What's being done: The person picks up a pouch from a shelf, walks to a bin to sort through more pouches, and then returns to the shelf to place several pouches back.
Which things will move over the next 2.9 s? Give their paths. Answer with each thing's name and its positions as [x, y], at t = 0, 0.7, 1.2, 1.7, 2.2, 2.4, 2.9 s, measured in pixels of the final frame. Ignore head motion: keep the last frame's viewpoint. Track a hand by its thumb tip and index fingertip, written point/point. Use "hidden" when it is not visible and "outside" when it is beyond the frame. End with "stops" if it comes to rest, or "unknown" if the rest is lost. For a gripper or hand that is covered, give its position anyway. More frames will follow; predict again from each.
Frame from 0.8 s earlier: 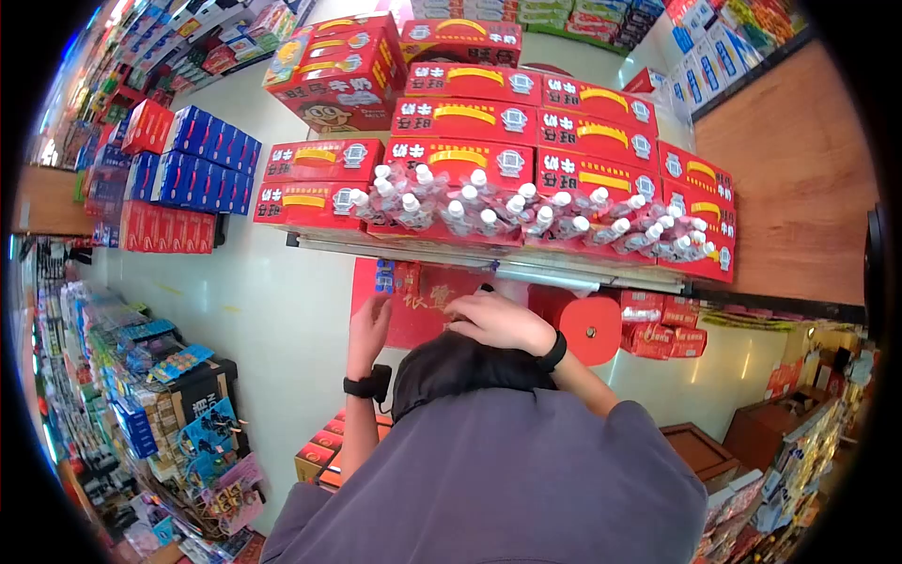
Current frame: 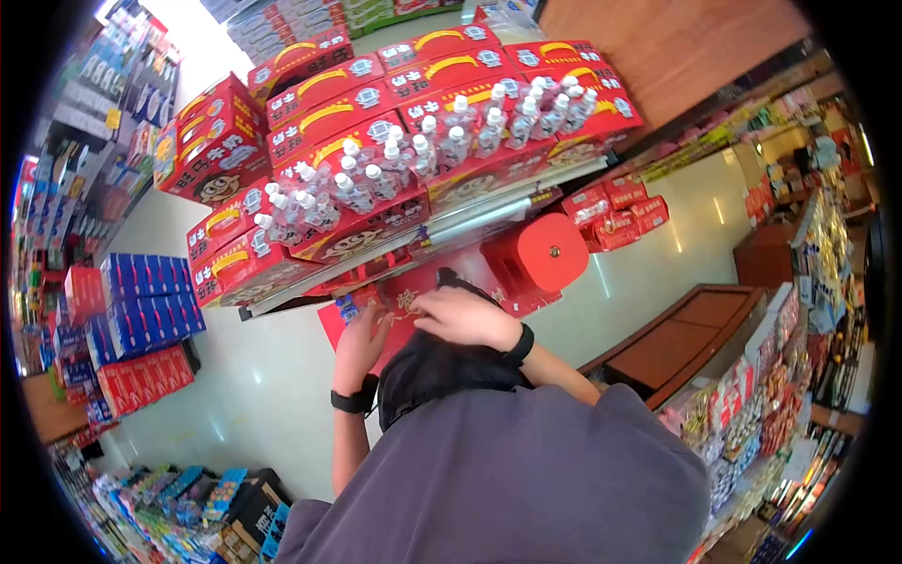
left hand: [390, 318]/[382, 308] [413, 358]/[411, 343] [540, 355]/[535, 338] [638, 381]/[638, 367] [661, 387]/[658, 373] [664, 360]/[659, 344] [660, 287]/[653, 277]
right hand: [420, 325]/[417, 311] [415, 387]/[410, 368] [545, 369]/[545, 353] [617, 378]/[623, 365] [618, 373]/[615, 369] [593, 390]/[588, 389] [570, 418]/[562, 419]

